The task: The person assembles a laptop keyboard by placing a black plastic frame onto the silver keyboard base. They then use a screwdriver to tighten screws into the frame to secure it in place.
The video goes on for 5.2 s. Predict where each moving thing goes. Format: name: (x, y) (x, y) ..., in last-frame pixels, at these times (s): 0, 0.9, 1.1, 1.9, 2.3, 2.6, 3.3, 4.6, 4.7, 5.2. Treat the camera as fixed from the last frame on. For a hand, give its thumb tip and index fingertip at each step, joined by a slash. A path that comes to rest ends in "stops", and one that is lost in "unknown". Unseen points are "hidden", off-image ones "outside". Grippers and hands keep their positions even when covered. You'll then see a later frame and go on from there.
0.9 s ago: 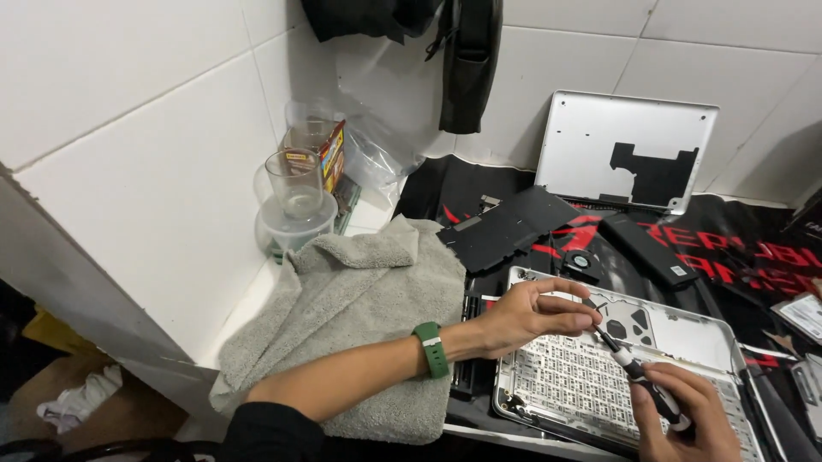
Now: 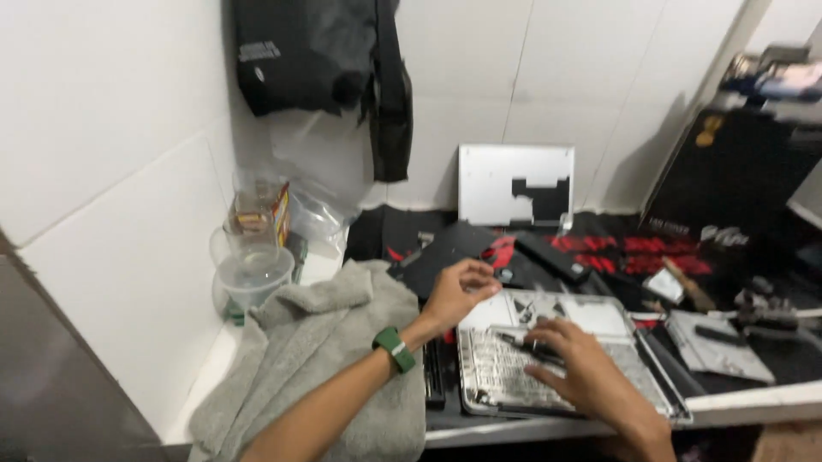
black and white screwdriver: (534, 348) (540, 335) (544, 336) (563, 317) stops
left hand: (499, 289)/(495, 274) (510, 303)/(503, 283) (521, 313)/(514, 293) (520, 301)/(510, 286) (521, 302)/(512, 287) (520, 300)/(513, 286) (520, 300)/(513, 286) (518, 294)/(511, 283) stops
right hand: (527, 370)/(526, 342) (547, 355)/(546, 332) (549, 351)/(547, 330) (584, 327)/(576, 308) (583, 328)/(577, 310) (579, 330)/(577, 311) (578, 331)/(578, 314) (575, 331)/(575, 314) stops

